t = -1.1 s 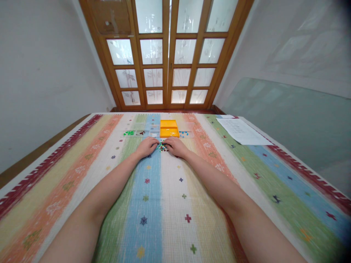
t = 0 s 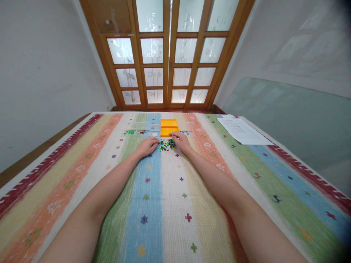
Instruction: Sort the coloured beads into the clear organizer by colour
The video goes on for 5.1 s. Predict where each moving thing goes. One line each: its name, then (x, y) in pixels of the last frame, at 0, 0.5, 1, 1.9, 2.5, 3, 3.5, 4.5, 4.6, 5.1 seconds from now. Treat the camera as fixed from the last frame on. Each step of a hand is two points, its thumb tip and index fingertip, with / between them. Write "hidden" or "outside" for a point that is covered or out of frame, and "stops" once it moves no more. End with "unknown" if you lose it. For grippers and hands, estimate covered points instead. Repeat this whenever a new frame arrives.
blue bead: (170, 134) (187, 129) hidden hidden hidden hidden hidden hidden hidden hidden
brown bead: hidden hidden hidden hidden hidden hidden hidden hidden (161, 142) (145, 129)
left hand: (157, 145)/(161, 144) (157, 145)/(161, 144) (158, 145)/(162, 143) (159, 145)/(162, 144) (160, 145)/(164, 144) (159, 144)/(163, 143) (160, 145)/(164, 144) (160, 145)/(164, 144) (159, 144)/(164, 144) (142, 130)/(145, 129)
right hand: (173, 136)/(169, 136) (189, 129)/(187, 128) (187, 131)/(183, 129) (182, 133)/(178, 132) stops

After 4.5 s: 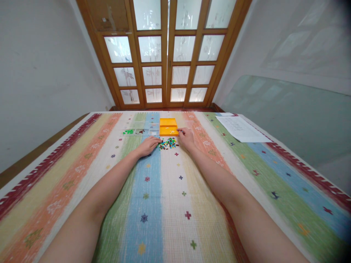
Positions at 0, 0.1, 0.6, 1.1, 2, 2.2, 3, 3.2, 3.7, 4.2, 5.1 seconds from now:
brown bead: hidden (160, 141) (144, 129) (142, 130) hidden hidden hidden hidden hidden hidden hidden
green bead: hidden hidden hidden hidden (155, 141) (154, 141) (150, 138) (144, 133) (129, 130) hidden hidden
left hand: (159, 144)/(163, 143) (159, 144)/(163, 143) (141, 129)/(144, 128) (140, 131)/(143, 129) (154, 144)/(157, 143) (154, 143)/(156, 143) (150, 140)/(151, 140) (144, 137)/(145, 135) (129, 131)/(130, 129) (133, 132)/(133, 128) (146, 137)/(149, 135)
right hand: (180, 132)/(177, 131) (180, 132)/(177, 131) (180, 132)/(176, 131) (180, 132)/(176, 131) (179, 132)/(176, 132) (180, 132)/(176, 132) (179, 132)/(176, 132) (179, 132)/(175, 132) (177, 134)/(174, 134) (178, 140)/(174, 139) (176, 140)/(177, 140)

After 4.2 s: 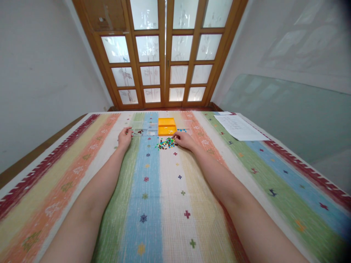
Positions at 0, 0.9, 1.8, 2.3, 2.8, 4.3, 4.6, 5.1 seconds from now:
yellow bead: hidden hidden (164, 138) (153, 133) stops
left hand: (131, 132)/(132, 128) (145, 137)/(147, 135) (160, 145)/(165, 141) (152, 139)/(155, 134) (150, 139)/(152, 132) (159, 147)/(165, 145) stops
right hand: (176, 140)/(173, 139) (175, 139)/(175, 139) (166, 138)/(167, 138) (170, 137)/(169, 138) stops

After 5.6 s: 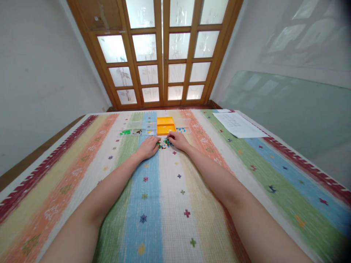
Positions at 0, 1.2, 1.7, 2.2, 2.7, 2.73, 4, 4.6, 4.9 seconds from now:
blue bead: hidden (166, 141) (182, 128) (186, 127) hidden hidden hidden hidden hidden
right hand: (170, 138)/(167, 140) (168, 145)/(167, 146) (182, 128)/(181, 128) (188, 128)/(186, 128) (186, 128)/(184, 129) (186, 128)/(184, 129) (171, 135)/(169, 135) stops

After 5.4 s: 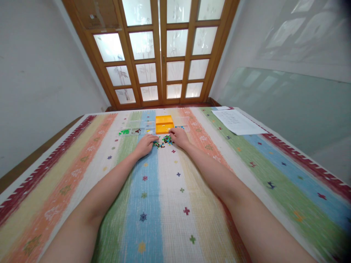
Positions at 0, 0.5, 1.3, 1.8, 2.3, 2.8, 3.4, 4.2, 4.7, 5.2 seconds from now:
yellow bead: (159, 137) (148, 129) hidden hidden hidden hidden hidden hidden hidden hidden
blue bead: hidden hidden hidden hidden hidden hidden hidden (159, 140) (169, 128) (181, 125)
left hand: (153, 142)/(161, 140) (148, 134)/(148, 127) (147, 137)/(151, 134) (148, 138)/(153, 136) (150, 139)/(155, 138) (151, 139)/(155, 138) (151, 140)/(155, 139) stops
right hand: (171, 134)/(169, 134) (171, 134)/(168, 135) (155, 148)/(150, 145) (165, 132)/(162, 131) (182, 123)/(178, 126) (159, 140)/(157, 141) (158, 144)/(154, 144) (160, 143)/(157, 144) (171, 129)/(167, 129) (183, 126)/(181, 125)

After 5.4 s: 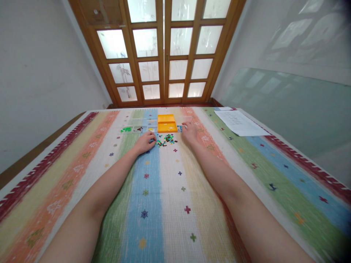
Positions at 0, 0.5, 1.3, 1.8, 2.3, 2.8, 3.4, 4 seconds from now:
green bead: hidden (155, 142) (141, 128) (124, 126) hidden hidden hidden hidden
left hand: (155, 142)/(157, 143) (156, 144)/(156, 145) (140, 130)/(141, 129) (125, 128)/(124, 124) (133, 130)/(135, 127) (158, 144)/(161, 144) (157, 142)/(158, 142) (161, 136)/(159, 137)
right hand: (184, 126)/(182, 125) (182, 126)/(180, 125) (180, 127)/(177, 126) (179, 128)/(175, 127) (165, 137)/(164, 138) (166, 136)/(166, 138) (165, 138)/(164, 139) (162, 139)/(161, 138)

